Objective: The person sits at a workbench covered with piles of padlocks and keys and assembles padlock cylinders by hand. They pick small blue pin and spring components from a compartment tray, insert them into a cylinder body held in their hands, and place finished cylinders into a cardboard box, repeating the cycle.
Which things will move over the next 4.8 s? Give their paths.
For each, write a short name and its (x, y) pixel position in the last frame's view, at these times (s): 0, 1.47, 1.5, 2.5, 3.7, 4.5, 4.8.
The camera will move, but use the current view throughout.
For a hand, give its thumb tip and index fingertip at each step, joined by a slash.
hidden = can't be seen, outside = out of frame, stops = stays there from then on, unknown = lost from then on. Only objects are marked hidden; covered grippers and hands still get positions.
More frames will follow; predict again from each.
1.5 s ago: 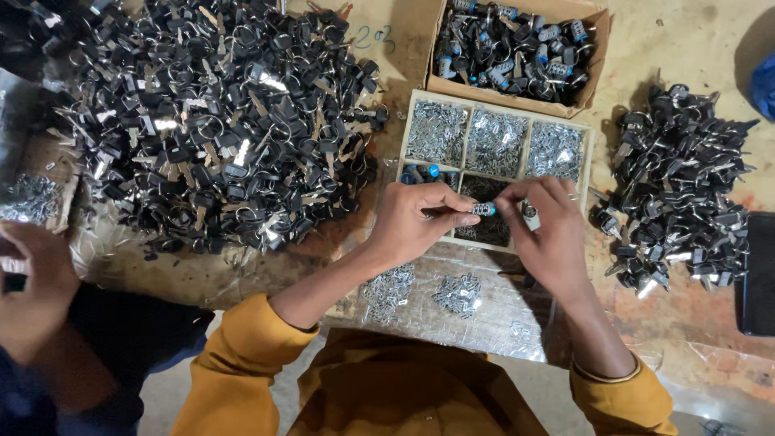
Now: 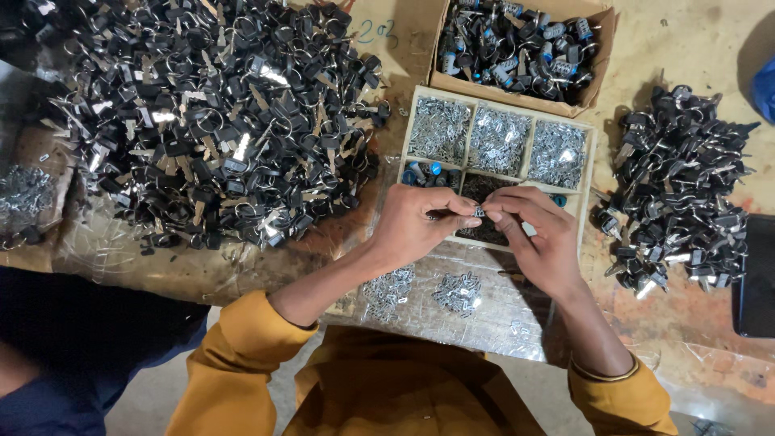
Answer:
blue-capped lock cylinder: (477, 212) (474, 208) (478, 208) (467, 259) (482, 370) stops
left hand: (473, 220)/(470, 208) (471, 216)/(466, 203) (471, 215)/(467, 202) (457, 270)/(455, 258) (475, 382)/(470, 366) stops
right hand: (492, 211)/(489, 203) (499, 208)/(493, 195) (503, 206)/(496, 192) (502, 352)/(520, 342) (500, 381)/(515, 369) (514, 399)/(520, 393) (503, 385)/(508, 379)

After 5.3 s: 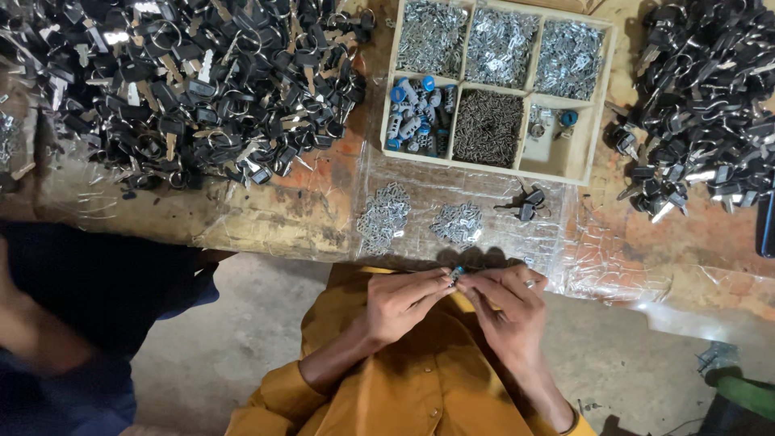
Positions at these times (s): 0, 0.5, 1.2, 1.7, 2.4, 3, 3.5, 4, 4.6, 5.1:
blue-capped lock cylinder: (455, 275) (452, 270) (458, 273) (452, 270) (443, 263) (446, 265) (440, 262) stops
left hand: (447, 288)/(445, 278) (445, 283)/(440, 269) (450, 287)/(446, 271) (444, 284)/(441, 270) (436, 278)/(432, 263) (436, 281)/(435, 269) (431, 276)/(427, 261) stops
right hand: (465, 290)/(471, 276) (507, 291)/(507, 280) (473, 286)/(478, 269) (464, 282)/(464, 267) (466, 291)/(469, 281) (454, 277)/(467, 273) (468, 279)/(473, 273) (467, 282)/(469, 273) (456, 275)/(457, 268) (445, 279)/(463, 261)

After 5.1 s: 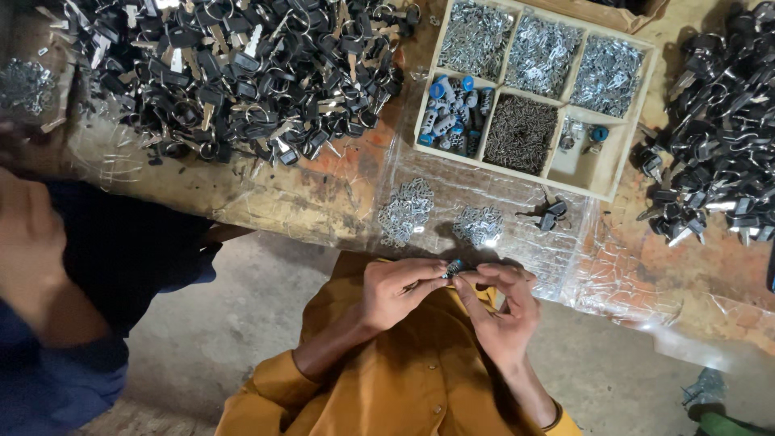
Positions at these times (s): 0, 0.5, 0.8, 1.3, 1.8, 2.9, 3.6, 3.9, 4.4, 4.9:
blue-capped lock cylinder: (453, 268) (452, 269) (453, 266) (454, 266) (452, 267) (447, 286) (456, 301) (498, 316) hidden hidden
black-headed keys on a ring: (549, 213) (549, 213) (549, 213) (549, 213) (549, 213) (550, 290) (484, 300) (521, 297) hidden hidden
left hand: (443, 281)/(440, 267) (443, 279)/(440, 268) (444, 277)/(438, 264) (445, 279)/(439, 264) (445, 281)/(440, 265) (444, 286)/(451, 273) (459, 313)/(453, 294) (457, 342)/(444, 298) (456, 376)/(447, 349) (483, 351)/(479, 335)
right hand: (461, 285)/(482, 268) (478, 276)/(491, 255) (482, 287)/(498, 268) (492, 278)/(498, 268) (461, 286)/(497, 262) (556, 293)/(573, 278) (473, 310)/(477, 293) (543, 325)/(511, 306) (686, 67)/(671, 57) (655, 152)/(668, 84)

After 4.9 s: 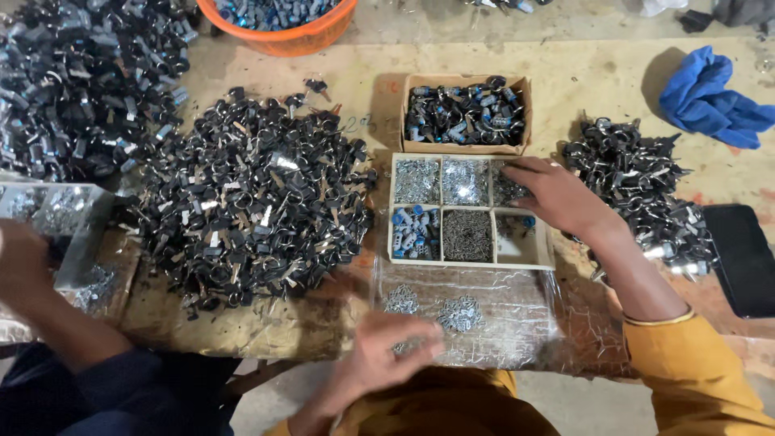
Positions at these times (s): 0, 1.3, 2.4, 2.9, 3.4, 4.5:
blue-capped lock cylinder: hidden (422, 208) (433, 213) (445, 215) (454, 214) (467, 218)
handful of small silver lock wafers: hidden hidden (543, 179) (557, 187) (585, 236) (573, 343)
left hand: (439, 347)/(436, 338) (424, 206)/(421, 201) (435, 213)/(430, 208) (445, 215)/(444, 209) (453, 215)/(451, 210) (463, 219)/(462, 215)
right hand: (516, 205)/(504, 169) (530, 198)/(518, 155) (536, 188)/(529, 168) (548, 198)/(540, 177) (586, 248)/(571, 227) (602, 374)/(579, 343)

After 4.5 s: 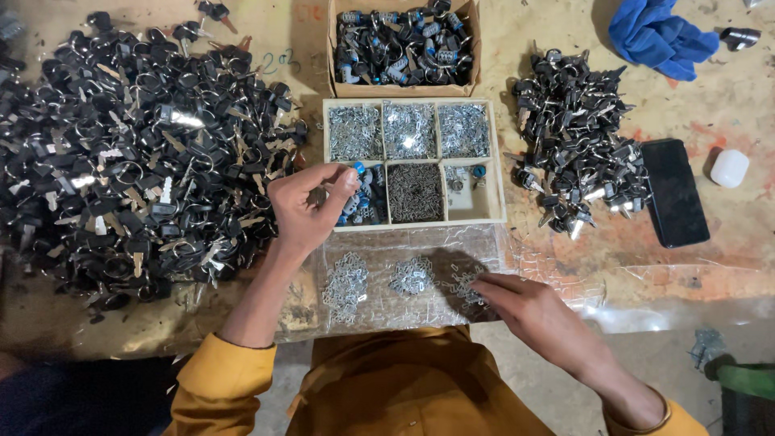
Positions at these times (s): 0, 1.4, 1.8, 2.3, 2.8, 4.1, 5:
blue-capped lock cylinder: (356, 171) (355, 163) (354, 158) (355, 160) (354, 156) (362, 156) (366, 158)
handful of small silver lock wafers: (470, 286) (480, 277) (480, 277) (480, 277) (481, 271) (477, 274) (476, 282)
right hand: (496, 309)/(476, 284) (383, 332)/(406, 259) (394, 340)/(421, 264) (391, 331)/(410, 264) (433, 316)/(461, 248) (462, 312)/(495, 256) (492, 304)/(489, 297)

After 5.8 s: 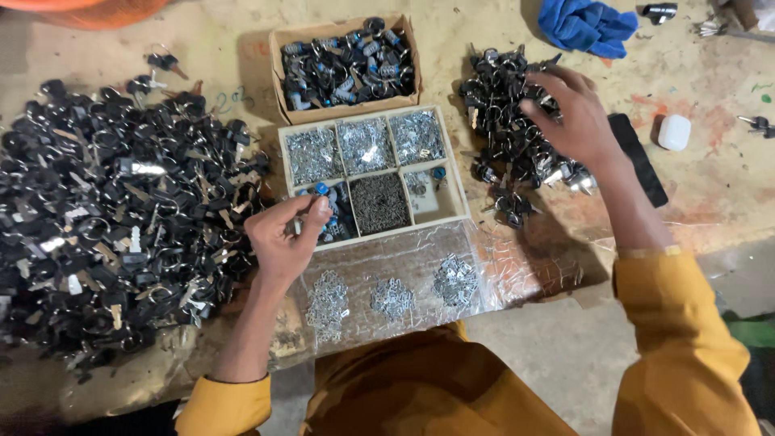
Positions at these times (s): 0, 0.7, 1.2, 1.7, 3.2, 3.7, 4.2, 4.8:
blue-capped lock cylinder: (321, 191) (349, 180) (357, 184) (365, 182) (369, 195) (418, 188) (418, 157) (418, 149)
small heap of black-headed keys: (523, 131) (540, 170) (531, 179) (539, 179) (567, 154) stops
left hand: (324, 202)/(322, 196) (350, 193)/(345, 187) (363, 197)/(356, 190) (368, 196)/(361, 189) (380, 208)/(371, 195) (412, 200)/(411, 178) (414, 168)/(411, 150) (417, 162)/(409, 146)
right hand: (512, 98)/(519, 61) (520, 149)/(529, 114) (600, 130)/(594, 118) (544, 115)/(537, 106) (486, 228)/(495, 208) (443, 185)/(448, 179) (440, 141)/(439, 133) (438, 144)/(434, 132)

